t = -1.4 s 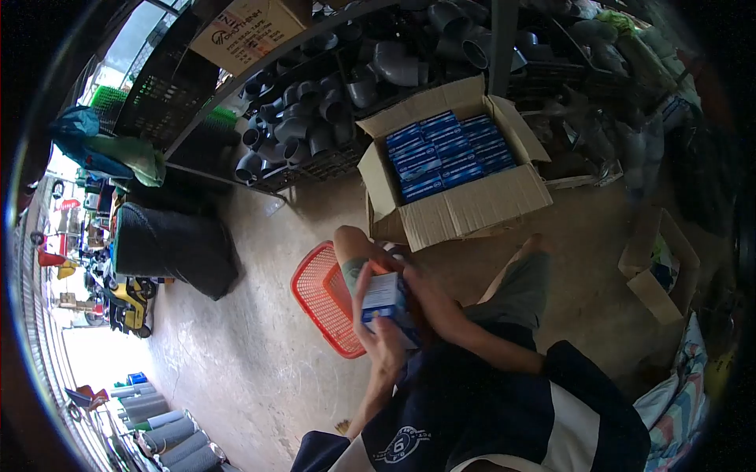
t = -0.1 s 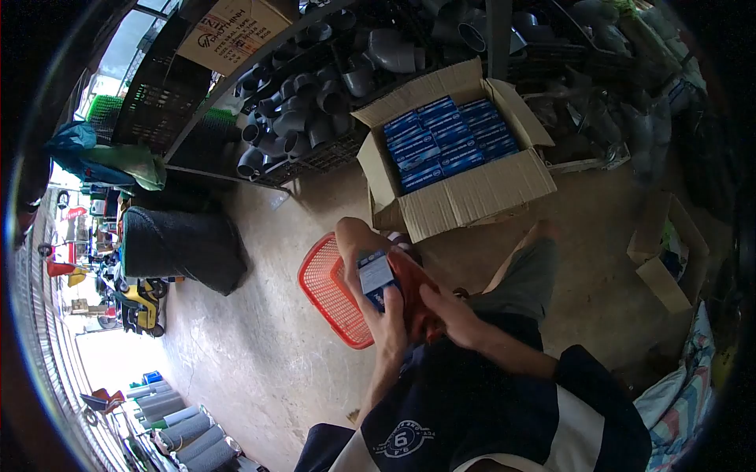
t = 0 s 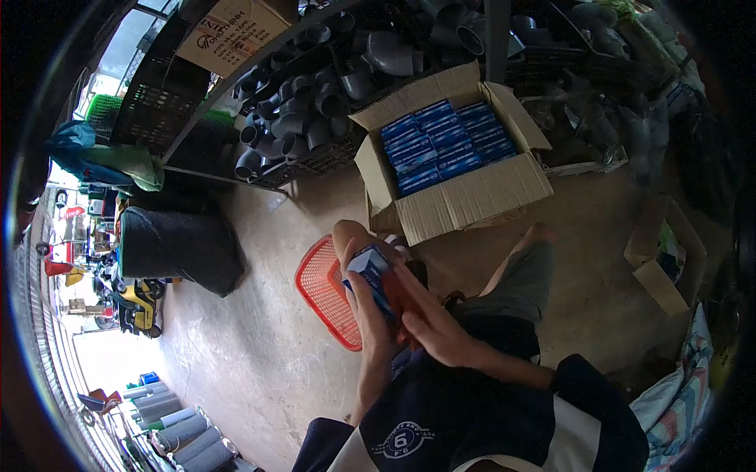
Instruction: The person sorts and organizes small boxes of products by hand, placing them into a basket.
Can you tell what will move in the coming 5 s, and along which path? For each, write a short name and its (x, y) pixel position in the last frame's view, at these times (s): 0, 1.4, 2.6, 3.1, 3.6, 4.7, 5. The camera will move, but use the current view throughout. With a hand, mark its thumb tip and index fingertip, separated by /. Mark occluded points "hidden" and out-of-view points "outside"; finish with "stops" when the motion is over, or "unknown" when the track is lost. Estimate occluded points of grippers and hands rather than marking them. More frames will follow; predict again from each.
small blue and white product box: (371, 281) (391, 309) (380, 296) (319, 311) (355, 301) (386, 297) (386, 297)
reddish-orange cloth: (397, 295) (403, 292) (405, 296) (440, 297) (479, 291) (504, 293) (489, 291)
left hand: (355, 272)/(360, 245) (412, 308)/(365, 257) (402, 301)/(350, 278) (316, 310)/(311, 312) (350, 296)/(352, 300) (381, 293)/(384, 289) (380, 295)/(383, 292)
right hand: (405, 307)/(400, 266) (416, 306)/(392, 276) (407, 274)/(392, 277) (434, 269)/(435, 275) (478, 268)/(473, 275) (501, 276)/(495, 283) (487, 271)/(481, 278)

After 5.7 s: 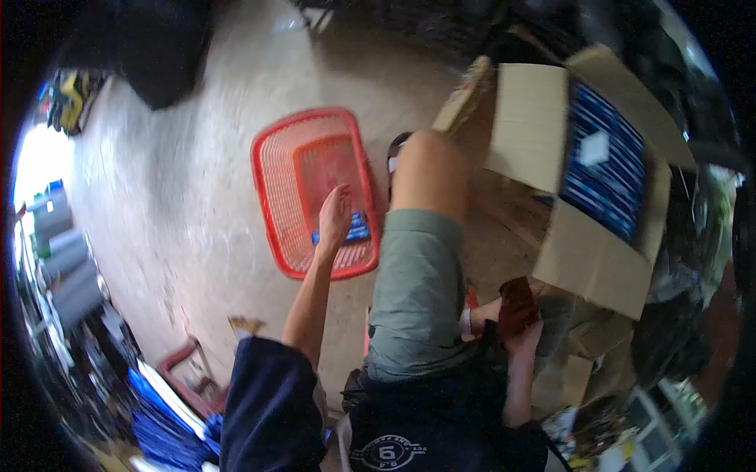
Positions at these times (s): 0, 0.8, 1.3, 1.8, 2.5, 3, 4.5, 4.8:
small blue and white product box: hidden (623, 169) (516, 430) (471, 425) (570, 455) (547, 465) (525, 439) (524, 425)
reddish-orange cloth: (516, 308) (534, 309) (600, 433) outside (570, 461) (610, 471) (584, 441) (553, 450)
left hand: (346, 200)/(347, 185) (622, 194)/(613, 155) (527, 436)/(536, 370) (494, 434)/(474, 384) outside/(572, 409) outside/(561, 404) (547, 438)/(547, 394) (532, 448)/(523, 388)
right hand: (536, 302)/(523, 288) (555, 313)/(546, 295) (580, 454)/(621, 408) outside/(584, 450) (590, 457)/(615, 401) outside/(640, 442) (577, 448)/(632, 389) (553, 453)/(593, 404)

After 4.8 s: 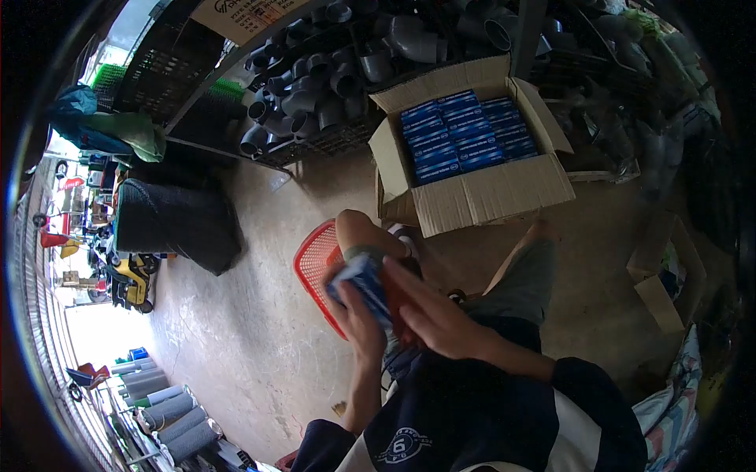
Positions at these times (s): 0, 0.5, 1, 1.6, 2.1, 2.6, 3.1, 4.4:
small blue and white product box: (364, 289) (386, 294) (369, 306) (391, 319) (363, 306) (350, 305) (334, 306) (345, 339)
reddish-orange cloth: (398, 302) (424, 310) (382, 287) (403, 278) (388, 288) (367, 288) (351, 279) (305, 342)
left hand: (338, 282)/(344, 268) (358, 278)/(359, 250) (346, 315)/(361, 267) (379, 337)/(367, 271) (347, 312)/(354, 282) (331, 309)/(353, 287) (318, 315)/(343, 292) (365, 337)/(345, 318)
right hand: (403, 306)/(392, 260) (418, 300)/(405, 267) (384, 301)/(374, 252) (402, 262)/(384, 243) (390, 296)/(377, 255) (370, 302)/(358, 256) (355, 303)/(354, 251) (314, 342)/(299, 325)

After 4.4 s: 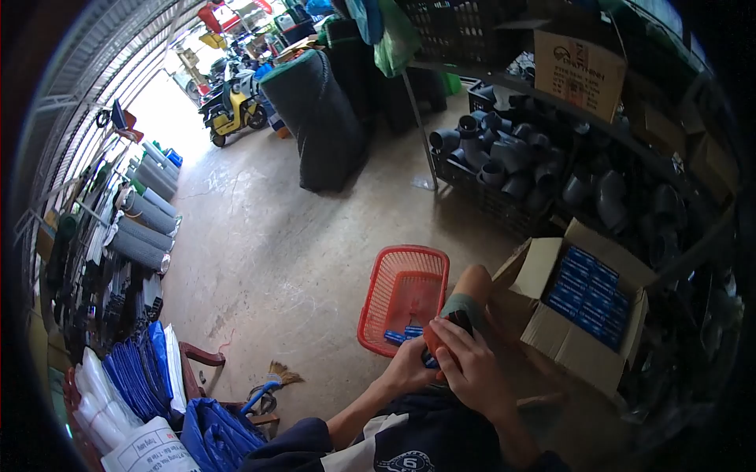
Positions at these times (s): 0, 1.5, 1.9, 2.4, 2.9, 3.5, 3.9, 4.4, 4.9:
small blue and white product box: (430, 358) (390, 326) (385, 321) (400, 322) (398, 322) (397, 326) (394, 323) (394, 329) (394, 329)
reddish-orange cloth: (433, 341) (494, 347) (532, 412) hidden hidden hidden hidden (513, 388) (514, 390)
left hand: (448, 370)/(445, 344) (405, 333)/(388, 316) (386, 318)/(383, 325) (397, 318)/(391, 324) (394, 318)/(386, 323) (396, 320)/(390, 320) (397, 329)/(386, 321) (430, 352)/(434, 350) (407, 351)/(414, 349)
right hand: (445, 348)/(439, 324) (508, 323)/(490, 320) (535, 389)/(529, 395) (516, 368)/(517, 377) (514, 367)/(514, 375) (519, 379)/(517, 388) (529, 388)/(525, 395) (524, 375)/(517, 373) (528, 366)/(519, 363)

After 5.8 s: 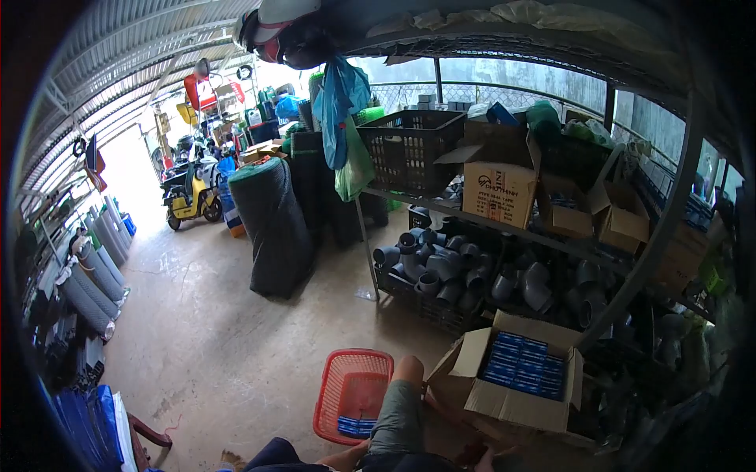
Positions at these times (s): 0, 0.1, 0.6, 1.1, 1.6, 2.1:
reddish-orange cloth: (472, 453) (471, 455) (470, 455) (469, 456) (470, 454) (482, 471)
left hand: (364, 427)/(371, 425) (364, 427)/(370, 426) (361, 427)/(367, 426) (372, 411)/(373, 407) (447, 401)/(455, 392) (516, 384)/(527, 372)
right hand: (485, 427)/(476, 428) (486, 428)/(477, 429) (487, 432)/(477, 432) (487, 442)/(477, 441) (484, 443)/(475, 442) (499, 460)/(489, 457)

